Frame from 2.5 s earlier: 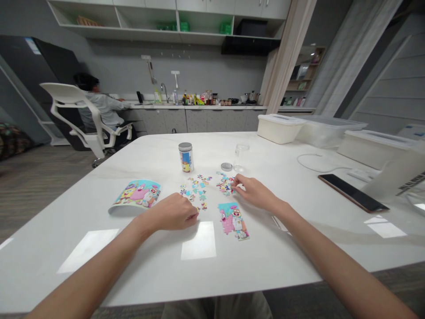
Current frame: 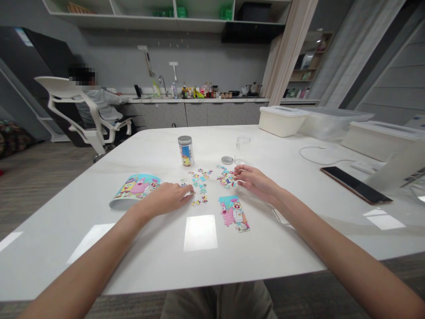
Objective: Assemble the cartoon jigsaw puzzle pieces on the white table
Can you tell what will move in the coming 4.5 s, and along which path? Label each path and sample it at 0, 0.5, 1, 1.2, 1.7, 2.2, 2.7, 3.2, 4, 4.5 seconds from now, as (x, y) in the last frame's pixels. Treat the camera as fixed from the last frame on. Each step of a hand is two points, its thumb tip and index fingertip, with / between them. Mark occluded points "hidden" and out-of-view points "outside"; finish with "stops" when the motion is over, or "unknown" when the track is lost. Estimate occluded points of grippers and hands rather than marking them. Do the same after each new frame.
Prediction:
turquoise jigsaw piece: hidden hidden hidden (254, 204) (253, 206) (243, 185) hidden hidden hidden hidden
left hand: (190, 195)/(190, 194) (192, 198)/(192, 196) (192, 199)/(192, 197) (192, 198)/(192, 197) (192, 198)/(191, 197) (187, 196)/(187, 192) (188, 195)/(187, 188) (187, 196)/(189, 190) (182, 196)/(180, 198) (180, 190)/(179, 187)
right hand: (236, 179)/(236, 172) (240, 177)/(241, 173) (249, 183)/(242, 182) (253, 184)/(244, 183) (258, 208)/(258, 205) (249, 183)/(242, 187) (236, 187)/(231, 186) (234, 190)/(226, 188) (235, 190)/(230, 190) (234, 191)/(227, 193)

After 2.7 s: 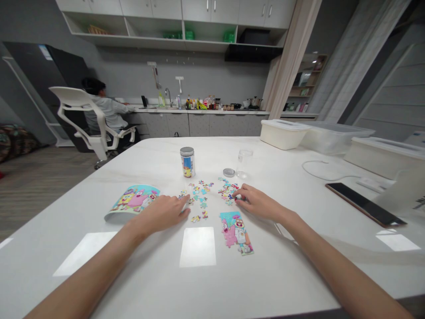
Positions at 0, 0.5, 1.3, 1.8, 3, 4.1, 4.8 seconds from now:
left hand: (188, 208)/(187, 200) (187, 210)/(189, 203) (181, 209)/(180, 211) (180, 203)/(179, 199) (184, 205)/(181, 204) stops
right hand: (239, 201)/(233, 200) (236, 205)/(228, 202) (237, 205)/(232, 205) (236, 205)/(229, 208) (246, 197)/(238, 195) (234, 194)/(228, 190) (238, 196)/(232, 197)

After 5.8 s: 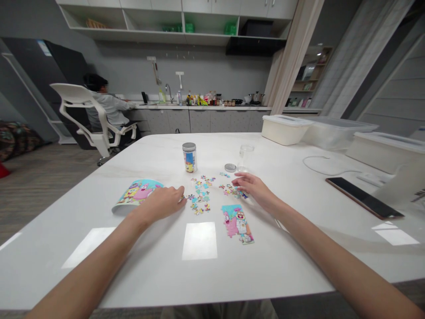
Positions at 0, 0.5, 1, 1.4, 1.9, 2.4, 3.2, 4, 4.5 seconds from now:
right hand: (238, 183)/(235, 182) (251, 192)/(250, 192) (242, 190)/(257, 200) (242, 178)/(238, 185) (241, 183)/(241, 182) (252, 190)/(245, 174) (258, 194)/(255, 200) (249, 187)/(243, 188) (243, 189)/(239, 187)

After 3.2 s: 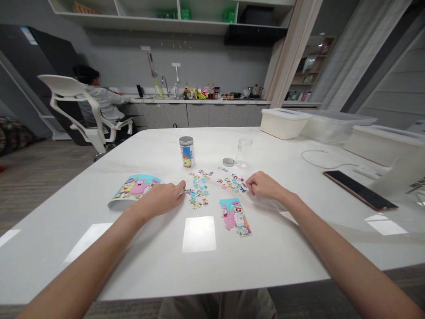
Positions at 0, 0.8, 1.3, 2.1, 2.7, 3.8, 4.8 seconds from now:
pink jigsaw piece: hidden hidden (191, 174) (191, 174) (191, 174) (191, 175) (219, 193)
left hand: (183, 193)/(180, 191) (181, 193)/(179, 192) (181, 194)/(181, 191) (181, 193)/(180, 192) (181, 190)/(177, 190) (192, 176)/(188, 176) (221, 191)/(214, 201)
right hand: (255, 188)/(253, 194) (247, 181)/(241, 182) (241, 183)/(237, 181) (251, 184)/(238, 181) (251, 185)/(239, 181) (245, 184)/(236, 180) (221, 194)/(222, 200)

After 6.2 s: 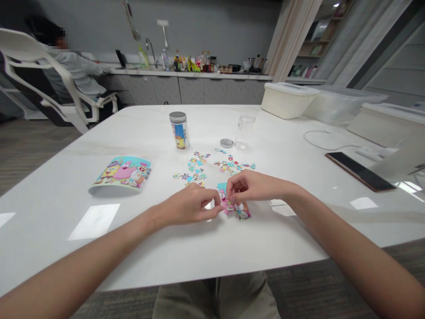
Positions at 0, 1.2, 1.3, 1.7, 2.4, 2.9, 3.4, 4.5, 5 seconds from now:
pink jigsaw piece: (230, 204) (231, 211) stops
multicolored jigsaw piece: hidden hidden hidden hidden hidden hidden hidden (240, 168) (228, 169)
left hand: (221, 208)/(218, 214) (218, 226)/(233, 229) (217, 225)/(233, 229) (217, 225)/(233, 227) (216, 222)/(225, 221) (207, 190)/(208, 191) (204, 191)/(196, 202) stops
right hand: (231, 202)/(231, 204) (237, 210)/(232, 212) (237, 210)/(233, 212) (238, 213)/(234, 212) (234, 204)/(232, 209) (241, 167)/(237, 167) (246, 171)/(238, 170) (242, 171)/(240, 172) (233, 171)/(233, 167)

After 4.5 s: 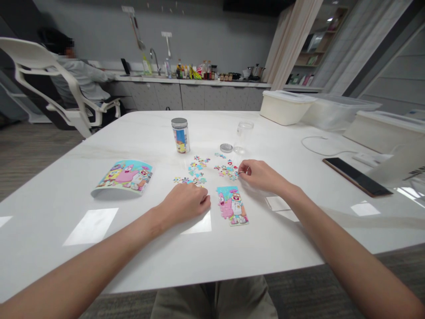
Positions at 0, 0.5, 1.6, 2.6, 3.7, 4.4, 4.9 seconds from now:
multicolored jigsaw piece: (239, 173) (227, 173) (234, 166) (234, 168) (230, 169) (234, 168) (237, 175)
left hand: (205, 196)/(194, 207) (207, 197)/(195, 207) (206, 197)/(195, 208) (208, 198)/(197, 209) (185, 180)/(180, 182) (189, 183)/(187, 181) (190, 183)/(187, 182)
right hand: (241, 175)/(240, 176) (233, 175)/(232, 171) (236, 169)/(235, 163) (236, 168)/(234, 164) (234, 171)/(233, 165) (235, 172)/(236, 169) (242, 178)/(236, 175)

